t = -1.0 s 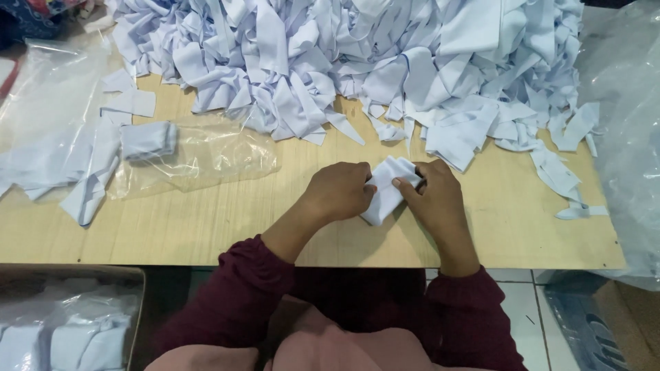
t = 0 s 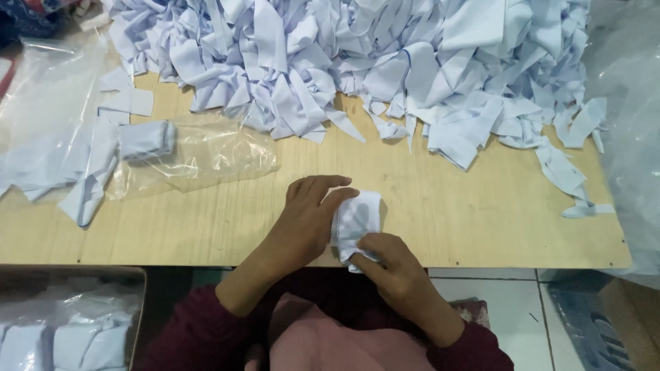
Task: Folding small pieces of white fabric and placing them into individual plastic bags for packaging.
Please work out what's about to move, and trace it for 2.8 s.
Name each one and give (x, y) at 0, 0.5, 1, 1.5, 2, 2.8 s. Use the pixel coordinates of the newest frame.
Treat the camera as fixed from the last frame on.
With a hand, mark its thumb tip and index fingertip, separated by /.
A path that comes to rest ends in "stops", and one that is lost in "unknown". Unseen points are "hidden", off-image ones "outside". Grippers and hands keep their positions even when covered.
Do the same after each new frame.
left hand: (333, 223)/(354, 197) (340, 255)/(349, 235) (344, 272)/(351, 245) (348, 233)/(350, 226) (347, 237)/(350, 225) (349, 258)/(350, 231)
right hand: (360, 265)/(356, 255) (396, 249)/(387, 237) (373, 254)/(370, 239) (370, 236)/(371, 217) (362, 239)/(360, 226) (386, 238)/(381, 223)

